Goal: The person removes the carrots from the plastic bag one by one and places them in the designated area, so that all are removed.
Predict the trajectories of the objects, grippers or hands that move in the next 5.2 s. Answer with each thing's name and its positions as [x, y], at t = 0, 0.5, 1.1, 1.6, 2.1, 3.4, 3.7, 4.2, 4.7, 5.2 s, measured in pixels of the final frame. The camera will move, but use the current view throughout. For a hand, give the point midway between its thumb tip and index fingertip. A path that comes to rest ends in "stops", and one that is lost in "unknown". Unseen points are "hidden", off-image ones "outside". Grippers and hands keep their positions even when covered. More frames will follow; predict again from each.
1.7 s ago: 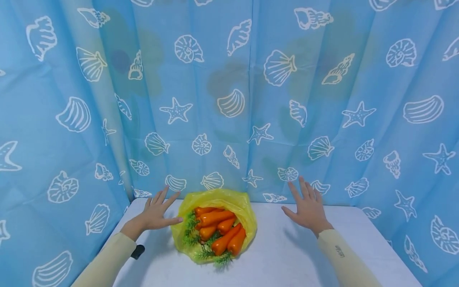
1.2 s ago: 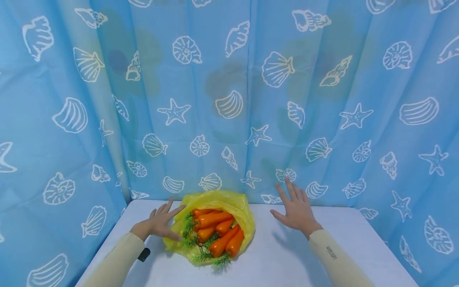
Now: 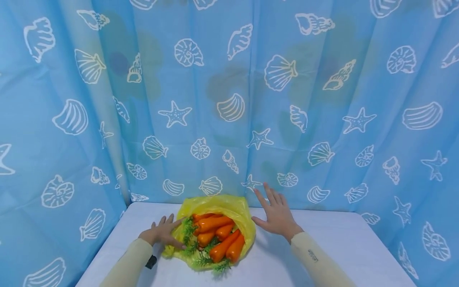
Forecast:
right hand: [256, 201] [245, 206] [241, 207] [237, 207] [235, 208] [221, 213] [215, 215] [209, 217] [209, 221] [205, 223]

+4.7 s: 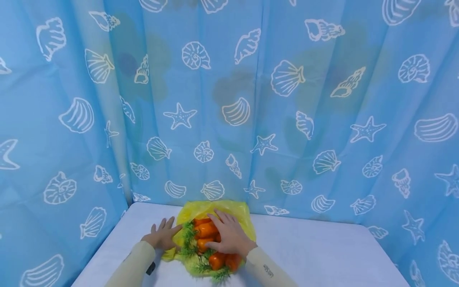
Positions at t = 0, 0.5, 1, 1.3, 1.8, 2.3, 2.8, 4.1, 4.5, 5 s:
orange carrot with green leaves: [208, 230] [208, 230] [206, 230] [206, 230] [206, 233] [203, 230] [201, 224] [197, 219] [202, 218] [210, 217]
right hand: [210, 225] [205, 227] [204, 228] [204, 230] [206, 230] [201, 227] [197, 218] [195, 210] [199, 209] [208, 207]

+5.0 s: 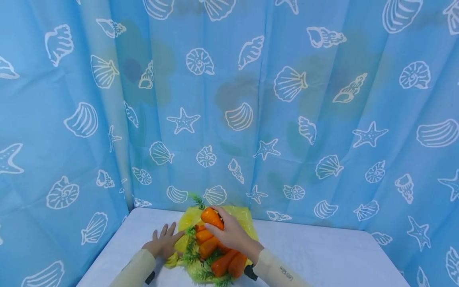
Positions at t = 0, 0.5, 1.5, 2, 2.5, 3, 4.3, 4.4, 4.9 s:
orange carrot with green leaves: [214, 221] [223, 219] [241, 217] [249, 218] [257, 215] [265, 222] [272, 227] stops
right hand: [211, 211] [219, 210] [237, 209] [245, 210] [254, 207] [261, 211] [271, 218] [273, 220] [273, 225]

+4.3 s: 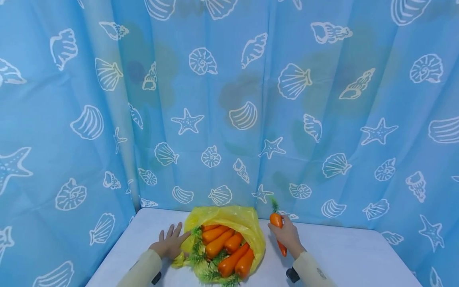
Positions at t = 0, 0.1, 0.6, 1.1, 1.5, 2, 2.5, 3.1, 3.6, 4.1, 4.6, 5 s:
orange carrot with green leaves: [278, 227] [279, 228] [280, 230] [276, 233] [276, 235] [276, 238] stops
right hand: [277, 218] [279, 220] [280, 224] [277, 225] [277, 226] [277, 227] [278, 227] [279, 226] [280, 218] [276, 212] [273, 213] [267, 216]

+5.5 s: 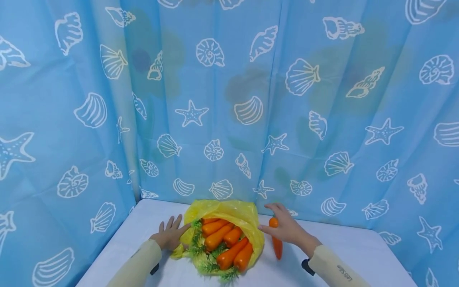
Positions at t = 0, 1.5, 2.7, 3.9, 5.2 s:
right hand: [263, 213] [241, 229] [234, 244] [235, 249] [238, 256]

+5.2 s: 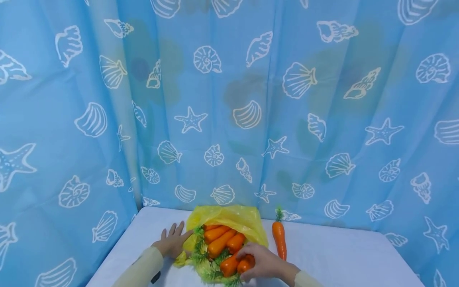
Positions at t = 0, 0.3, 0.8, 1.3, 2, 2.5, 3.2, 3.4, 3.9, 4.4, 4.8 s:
right hand: [241, 262] [240, 261] [242, 261] [245, 263] [248, 260] [250, 257] [250, 260] [249, 260] [247, 262] stops

